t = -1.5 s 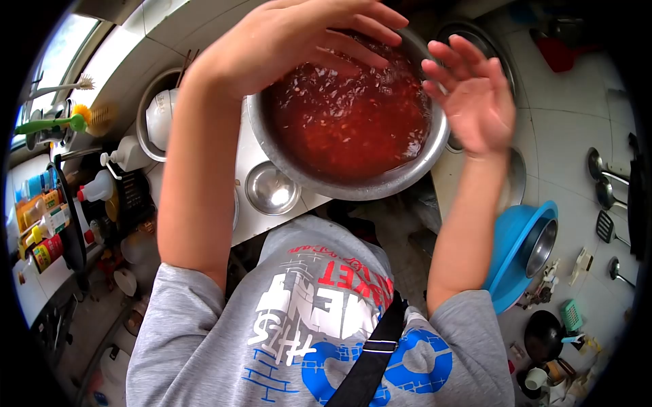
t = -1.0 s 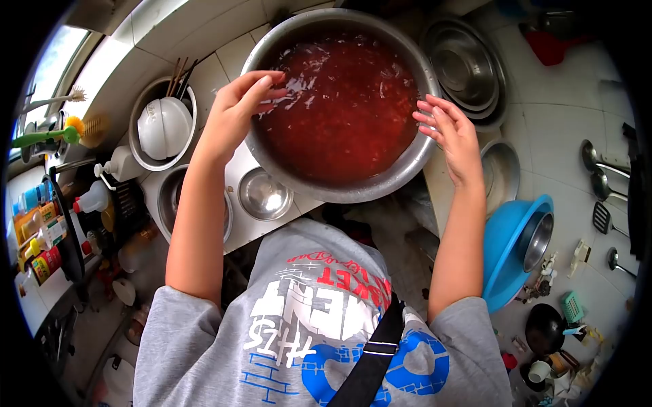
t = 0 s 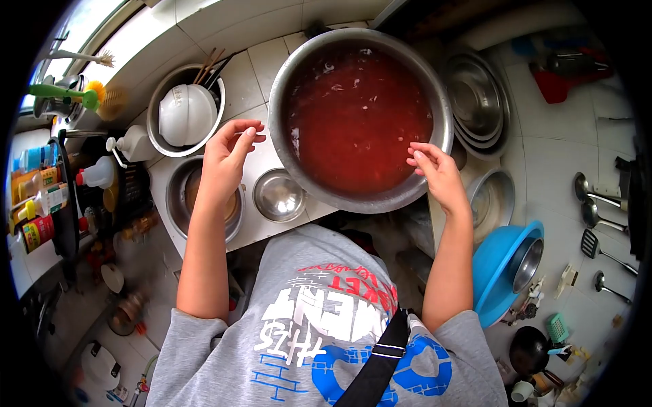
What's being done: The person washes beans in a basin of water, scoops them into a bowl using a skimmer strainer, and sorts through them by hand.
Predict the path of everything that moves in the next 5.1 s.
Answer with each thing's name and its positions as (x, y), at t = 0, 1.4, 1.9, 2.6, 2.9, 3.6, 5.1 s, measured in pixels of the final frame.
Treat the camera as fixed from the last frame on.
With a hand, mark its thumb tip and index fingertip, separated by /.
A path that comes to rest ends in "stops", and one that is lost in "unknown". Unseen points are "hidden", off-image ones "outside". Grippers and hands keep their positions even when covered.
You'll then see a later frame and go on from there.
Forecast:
small pale bean husk: hidden (410, 184) (410, 184) (380, 188) hidden hidden hidden
left hand: (252, 129)/(260, 125) (283, 134)/(289, 130) (286, 141)/(292, 136) (303, 141)/(307, 138) (333, 157)/(332, 152) (371, 113)/(368, 97) (415, 230)/(420, 223)
right hand: (416, 152)/(410, 146) (443, 184)/(441, 175) (422, 132)/(429, 114) (373, 188)/(373, 182) (378, 180)/(373, 175) (374, 192)/(369, 191) (434, 225)/(437, 216)

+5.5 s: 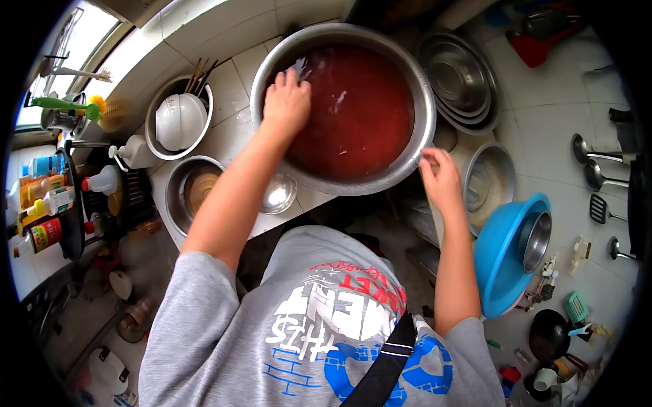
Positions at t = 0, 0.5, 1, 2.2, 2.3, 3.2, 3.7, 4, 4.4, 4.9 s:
left hand: (299, 96)/(299, 88) (339, 145)/(344, 138) (340, 165)/(344, 161) (398, 224)/(400, 217) (395, 225)/(395, 220) (389, 219)/(388, 217) (388, 220)/(383, 219) (380, 224)/(380, 222) (388, 224)/(389, 219) (385, 226)/(387, 221)
right hand: (424, 161)/(425, 151) (370, 138)/(361, 131) (365, 168)/(359, 165) (424, 200)/(429, 201) (420, 203)/(425, 200) (377, 135)/(381, 120) (370, 126)/(373, 124) (360, 123)/(363, 120) (416, 164)/(417, 159) (413, 205)/(417, 202)

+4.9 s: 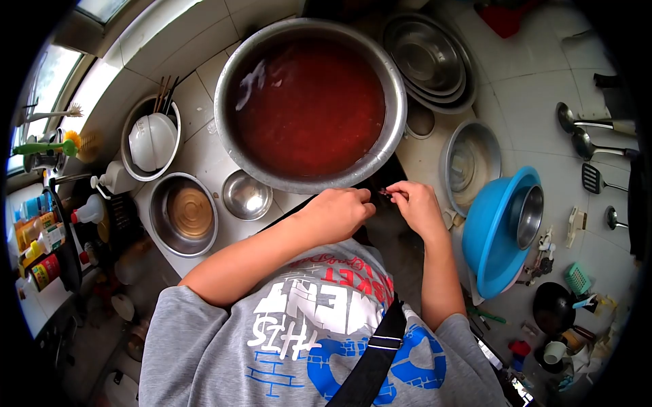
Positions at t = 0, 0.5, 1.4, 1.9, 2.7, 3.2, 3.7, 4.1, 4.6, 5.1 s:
left hand: (361, 220)/(363, 215) (347, 222)/(349, 215) (308, 209)/(307, 202) (293, 180)/(294, 172) (261, 123)/(260, 126) (327, 186)/(336, 184) (371, 207)/(373, 202) (264, 117)/(269, 110) (362, 199)/(367, 195) (358, 216)/(357, 211)
right hand: (389, 195)/(393, 192) (392, 196)/(394, 192) (350, 138)/(347, 139) (381, 195)/(373, 184) (332, 133)/(334, 119) (344, 146)/(348, 143) (387, 179)/(390, 173) (345, 153)/(347, 147) (372, 146)/(375, 141) (330, 162)/(321, 150)

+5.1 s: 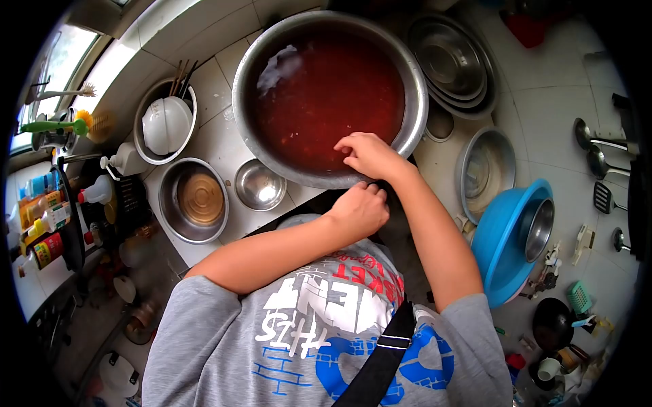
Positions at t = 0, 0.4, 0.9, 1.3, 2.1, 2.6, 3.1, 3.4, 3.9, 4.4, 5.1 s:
left hand: (372, 214)/(371, 210) (335, 223)/(335, 213) (323, 205)/(326, 194) (277, 129)/(276, 131) (385, 206)/(384, 202) (371, 182)/(366, 178) (306, 120)/(298, 115) (294, 131)/(290, 126) (299, 130)/(296, 123) (327, 139)/(325, 130) (334, 146)/(331, 137)
right hand: (348, 158)/(339, 145) (331, 158)/(326, 158) (401, 189)/(402, 168) (384, 161)/(384, 149) (405, 187)/(414, 188) (408, 191)/(411, 187) (371, 61)/(374, 56) (366, 55)/(365, 45) (374, 36)/(360, 30) (431, 114)/(408, 118) (423, 169)/(400, 191)

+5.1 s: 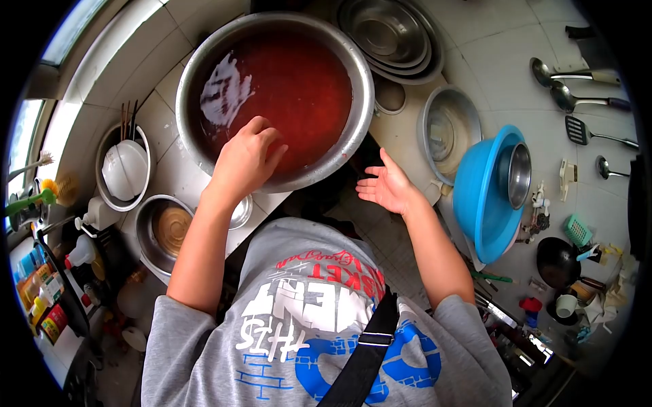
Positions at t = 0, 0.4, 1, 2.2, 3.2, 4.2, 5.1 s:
small bean fragment: hidden hidden (292, 191) (205, 207) (198, 212) hidden hidden
left hand: (282, 148)/(278, 139) (352, 191)/(358, 167) (285, 202)/(287, 185) (205, 211)/(201, 205) (194, 217)/(199, 210) (349, 206)/(348, 195) (356, 191)/(362, 184)
right hand: (381, 146)/(366, 172) (438, 143)/(372, 142) (313, 126)/(252, 156) (275, 125)/(250, 136) (279, 120)/(235, 150) (383, 160)/(362, 158) (385, 156)/(369, 152)

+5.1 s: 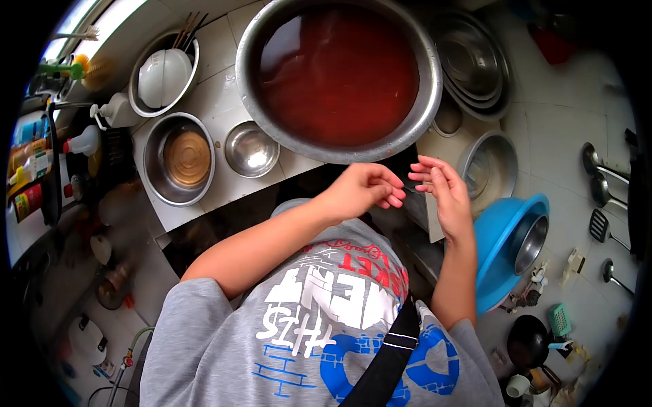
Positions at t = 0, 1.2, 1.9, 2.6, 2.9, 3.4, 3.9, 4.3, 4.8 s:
left hand: (392, 190)/(399, 187) (353, 182)/(356, 184) (278, 145)/(284, 142) (301, 162)/(308, 159) (298, 172)/(305, 166) (306, 172)/(313, 168) (328, 184)/(335, 178) (369, 95)/(368, 82) (394, 115)/(393, 115)
right hand: (435, 168)/(419, 159) (365, 134)/(365, 128) (272, 87)/(270, 75) (297, 91)/(296, 87) (288, 118)/(282, 111) (376, 141)/(370, 136) (392, 183)/(395, 178) (391, 187)/(400, 183) (400, 197)/(407, 188)

